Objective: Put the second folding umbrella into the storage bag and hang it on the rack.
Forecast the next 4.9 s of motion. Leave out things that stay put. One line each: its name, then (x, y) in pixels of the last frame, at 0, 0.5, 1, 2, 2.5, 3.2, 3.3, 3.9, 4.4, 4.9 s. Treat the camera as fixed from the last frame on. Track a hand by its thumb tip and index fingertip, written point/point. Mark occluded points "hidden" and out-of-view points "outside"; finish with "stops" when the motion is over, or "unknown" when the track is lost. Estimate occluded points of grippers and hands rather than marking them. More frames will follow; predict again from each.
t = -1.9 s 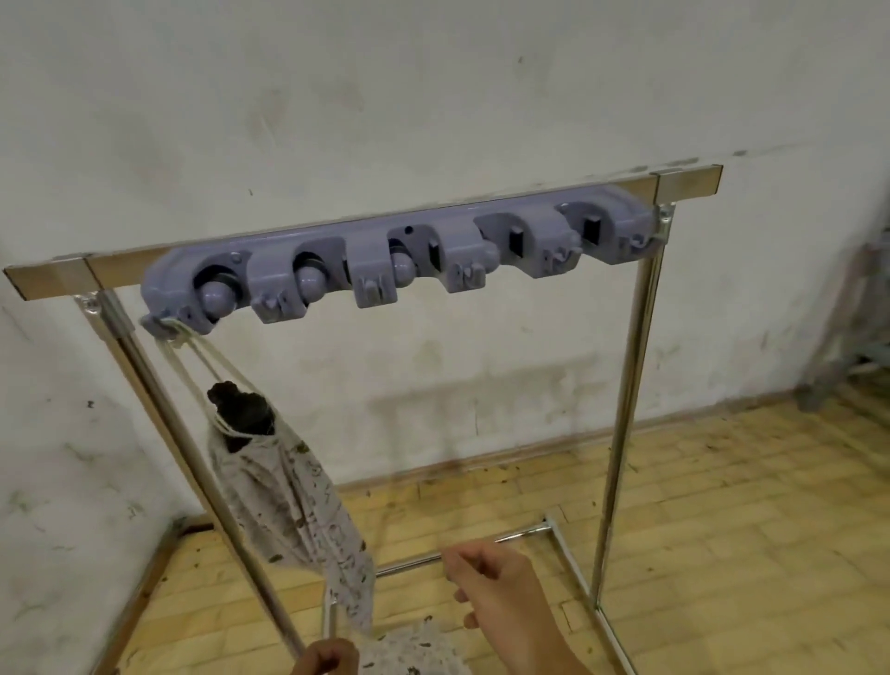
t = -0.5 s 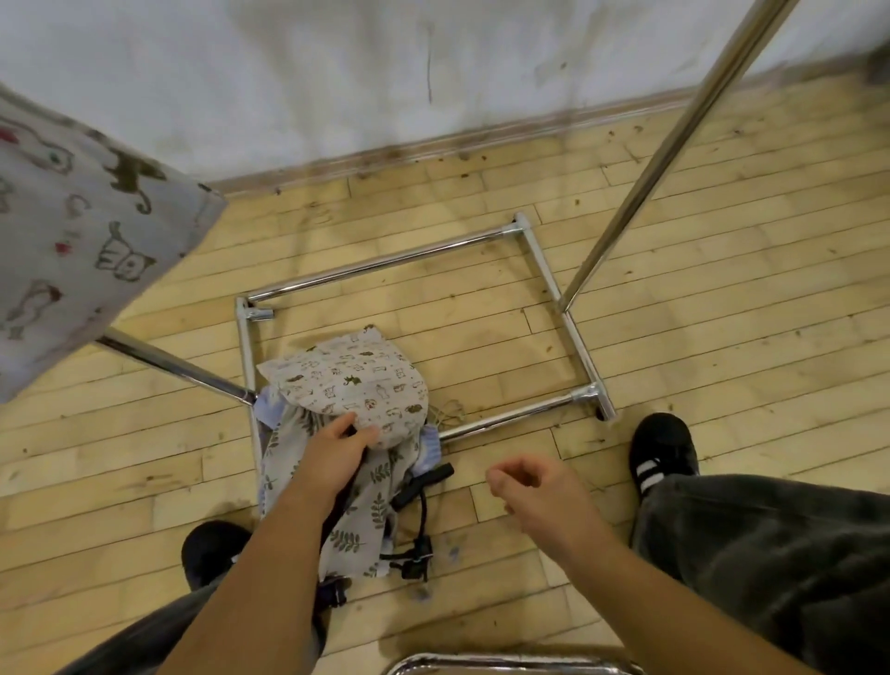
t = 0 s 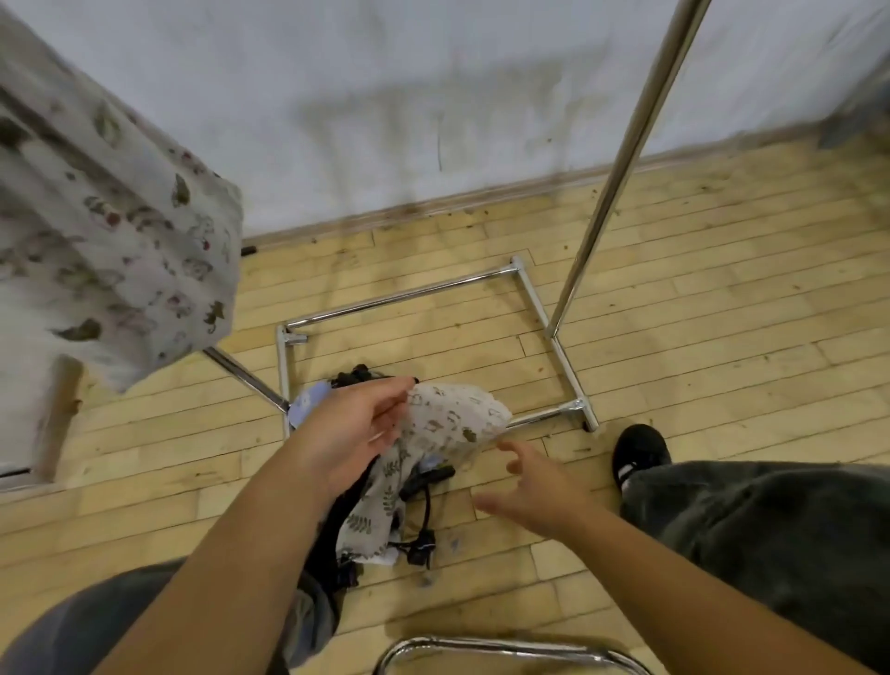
cream cat-print drawstring bag: (452, 418) outside outside outside outside (529, 673) (532, 637) (506, 504) (512, 436) (489, 417)
left hand: (412, 385)/(419, 387) (433, 526)/(443, 486) (499, 627)/(494, 580) (403, 567)/(456, 567) (405, 562)/(455, 554) (435, 572)/(427, 519) (418, 565)/(427, 497) (420, 520)/(440, 453) (447, 468)/(460, 418) (435, 480)/(452, 432)
right hand: (468, 497)/(494, 435) (561, 525)/(540, 519) (554, 618)/(538, 550) (593, 574)/(583, 539) (578, 552)/(578, 553) (592, 524)/(567, 528) (602, 507)/(576, 519) (546, 486)/(539, 484) (555, 443)/(538, 466) (583, 491)/(586, 485)

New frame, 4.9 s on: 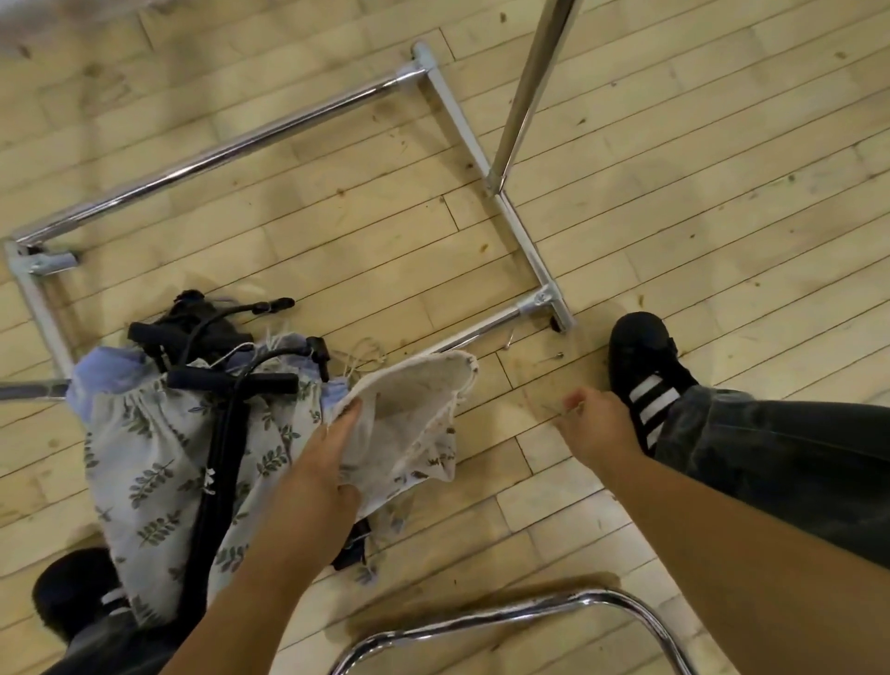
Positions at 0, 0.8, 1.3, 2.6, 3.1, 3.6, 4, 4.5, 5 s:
cream cat-print drawstring bag: (403, 418) (406, 423) (392, 508) (323, 495) (345, 600) outside outside outside outside
black folding umbrella (pump-like, with T-handle): (213, 494) (213, 494) (213, 494) (228, 476) (169, 524) outside outside outside outside
left hand: (342, 482)/(355, 397) (369, 487)/(376, 397) (332, 579)/(334, 453) (245, 499)/(221, 480) (202, 545)/(178, 499) outside outside outside outside
right hand: (561, 421)/(565, 411) (511, 386)/(516, 374) (427, 494)/(434, 455) (386, 537)/(354, 449) (424, 669)/(397, 520) outside outside outside outside

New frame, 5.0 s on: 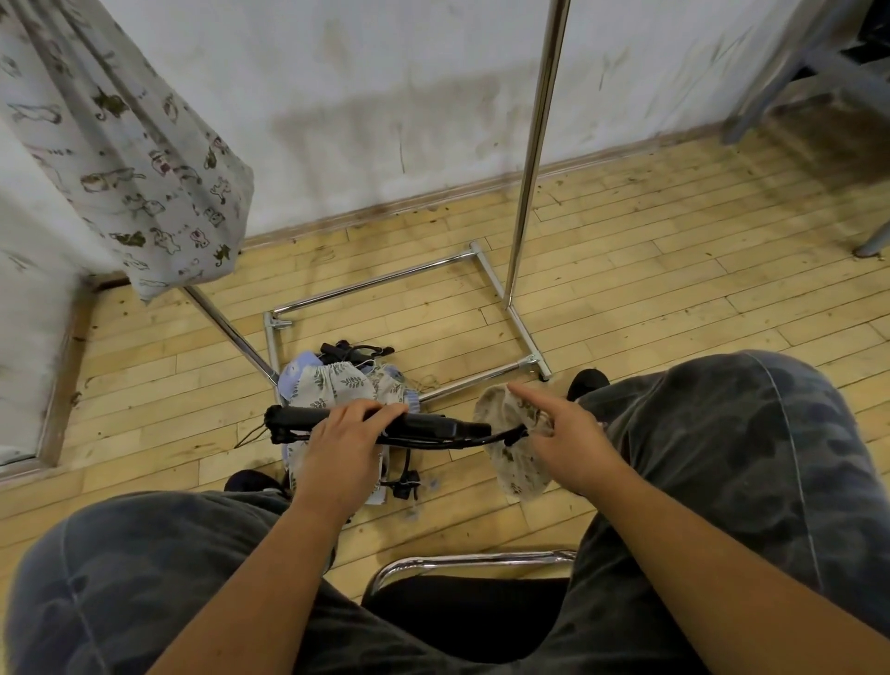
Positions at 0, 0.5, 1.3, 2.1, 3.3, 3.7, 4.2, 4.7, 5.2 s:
cream cat-print drawstring bag: (512, 445) (487, 442) (534, 420) (586, 434) (473, 476) (461, 436) (473, 432) (451, 455) (453, 465)
black folding umbrella (pump-like, with T-handle): (375, 427) (363, 438) (387, 456) (458, 402) (465, 432) (404, 422) (412, 441) (415, 438) (484, 433)
left hand: (373, 443)/(400, 401) (394, 444)/(419, 403) (463, 437)/(470, 405) (458, 480)/(465, 476) (478, 475)/(474, 411) (442, 442)/(433, 415) (449, 456)/(439, 425) (423, 454)/(422, 421) (408, 441)/(412, 427)
right hand: (537, 429)/(513, 376) (512, 443)/(477, 389) (481, 463)/(461, 421) (502, 434)/(503, 408) (467, 468)/(455, 437) (492, 435)/(475, 401) (518, 421)/(516, 422) (476, 419)/(471, 431) (513, 407)/(505, 415)

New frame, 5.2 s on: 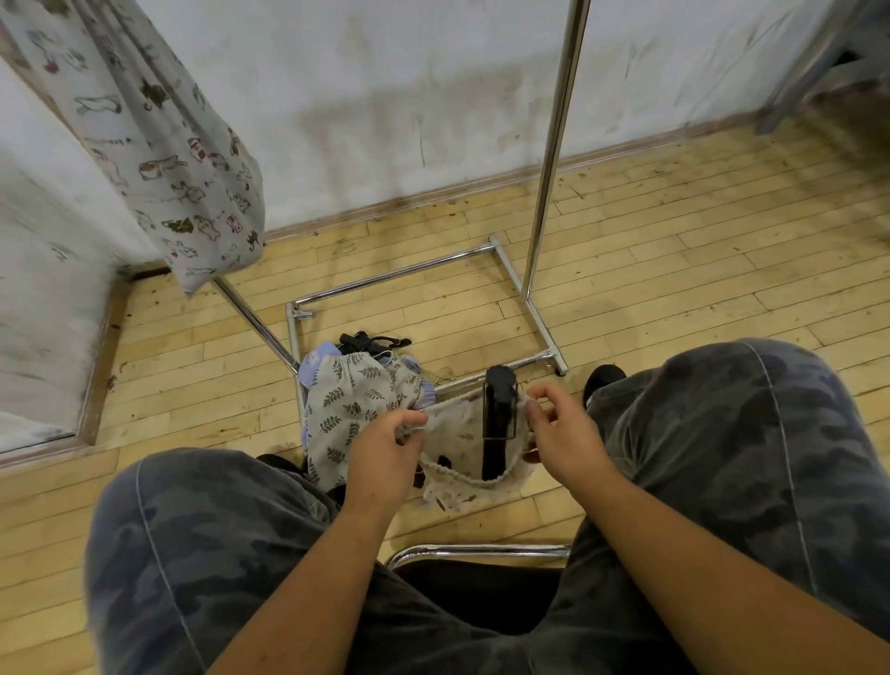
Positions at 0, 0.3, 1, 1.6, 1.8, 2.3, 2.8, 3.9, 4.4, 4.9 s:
cream cat-print drawstring bag: (466, 452) (463, 440) (475, 434) (483, 423) (471, 421) (492, 432) (481, 448) (455, 487) (462, 489) (460, 522)
black folding umbrella (pump-like, with T-handle): (496, 422) (478, 423) (498, 464) (508, 471) (508, 477) (486, 492) (470, 459) (467, 457) (476, 462) (478, 461)
left hand: (422, 428)/(426, 415) (399, 433)/(394, 417) (417, 438)/(432, 429) (472, 455)/(473, 434) (504, 477)/(484, 428) (497, 537)/(484, 431) (480, 471)/(452, 417) (462, 421)/(478, 432) (468, 433)/(484, 450) (493, 486)/(506, 451)
right hand: (526, 397)/(518, 405) (527, 399)/(520, 404) (533, 399)/(523, 405) (527, 403)/(516, 405) (513, 405)/(504, 409) (518, 405)/(509, 405) (507, 419)/(499, 420) (469, 457)/(462, 421) (462, 466)/(482, 455) (473, 466)/(471, 451)

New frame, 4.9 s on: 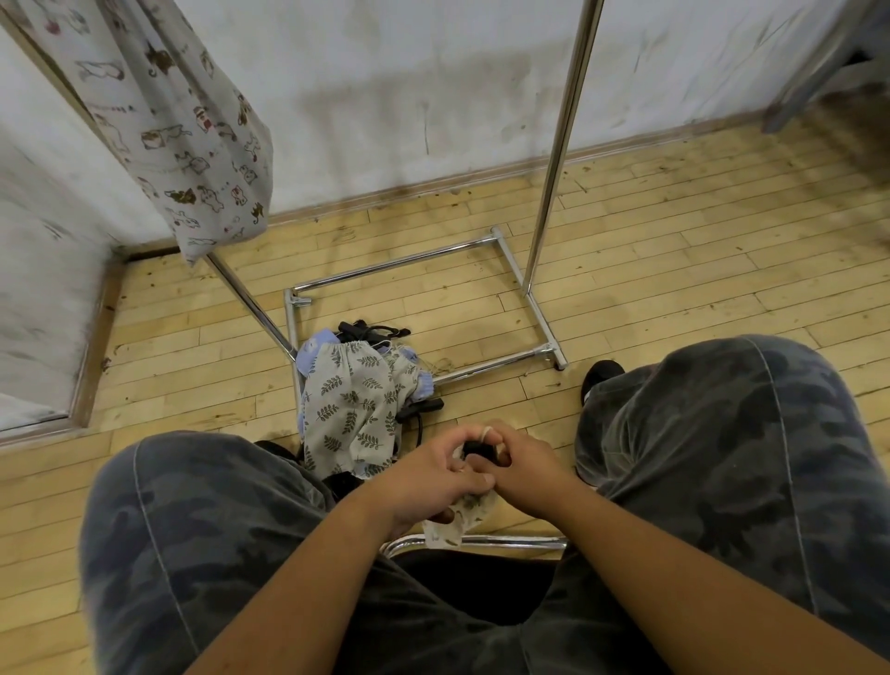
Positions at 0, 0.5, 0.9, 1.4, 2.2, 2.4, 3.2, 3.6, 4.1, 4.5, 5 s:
cream cat-print drawstring bag: (459, 512) (469, 482) (508, 437) (504, 438) (484, 485) (477, 497) (495, 471) (469, 475) (465, 440) (482, 471) (484, 443)
black folding umbrella (pump-like, with T-handle): (478, 452) (482, 458) (481, 464) (482, 445) (474, 442) (482, 460) (491, 425) (469, 431) hidden hidden hidden
left hand: (493, 478)/(507, 443) (478, 465)/(502, 445) (496, 482)/(514, 465) (488, 460)/(508, 437) (488, 457)/(499, 436) (477, 448)/(492, 430) (447, 421)/(449, 395) (459, 427)/(458, 385) (453, 409)/(452, 385) (491, 441)/(497, 404) (496, 448)/(502, 409)
right hand: (473, 457)/(471, 442) (468, 465)/(479, 448) (472, 474)/(464, 460) (472, 451)/(493, 415) (473, 451)/(485, 427) (471, 429)/(474, 429) (501, 405)/(489, 418) (490, 427)/(464, 413) (468, 446)/(453, 409) (470, 444)/(463, 406) (473, 456)/(452, 439)

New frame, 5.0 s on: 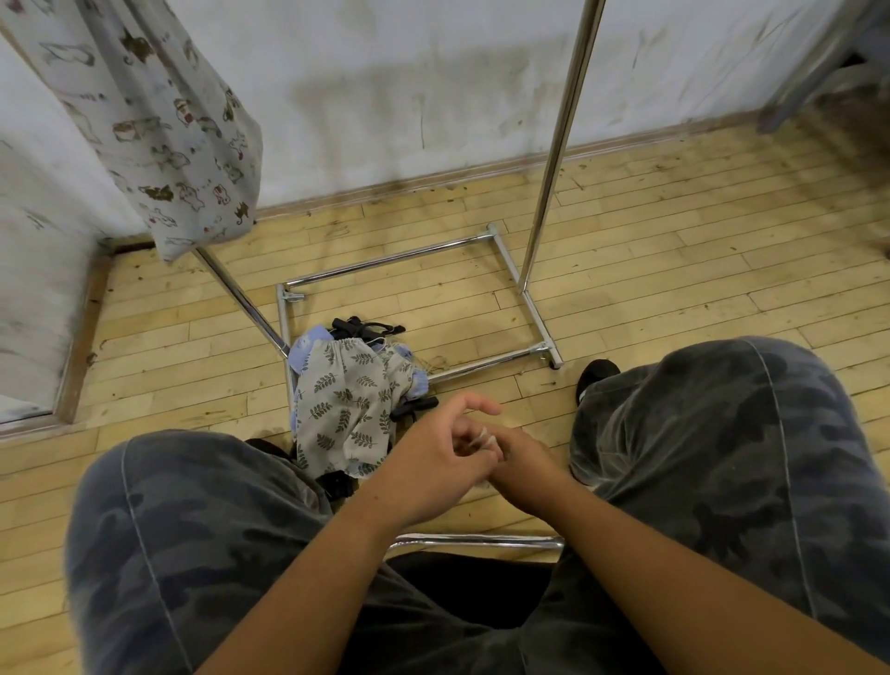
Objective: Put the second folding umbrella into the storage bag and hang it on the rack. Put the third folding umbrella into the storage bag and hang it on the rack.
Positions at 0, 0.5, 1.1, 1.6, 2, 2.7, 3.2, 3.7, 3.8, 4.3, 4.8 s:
cream cat-print drawstring bag: (483, 445) (450, 441) (409, 273) (296, 106) (306, 129) (234, 76) stops
black folding umbrella (pump-like, with T-handle): hidden (438, 439) (327, 155) outside outside outside hidden hidden hidden hidden hidden
cream leaf-print drawstring bag: (342, 405) (342, 405) (342, 405) (342, 405) (342, 405) (342, 405) (342, 405) (377, 343) (380, 350) (381, 355) (396, 325)
left hand: (496, 452)/(503, 412) (454, 384)/(479, 330) outside unknown
right hand: (472, 459)/(451, 442) (437, 389)/(412, 359) outside outside outside (435, 265)/(433, 268) (466, 352)/(468, 355) (533, 385)/(537, 384) (541, 378)/(550, 375) (547, 384)/(547, 389) (485, 373)/(483, 376)

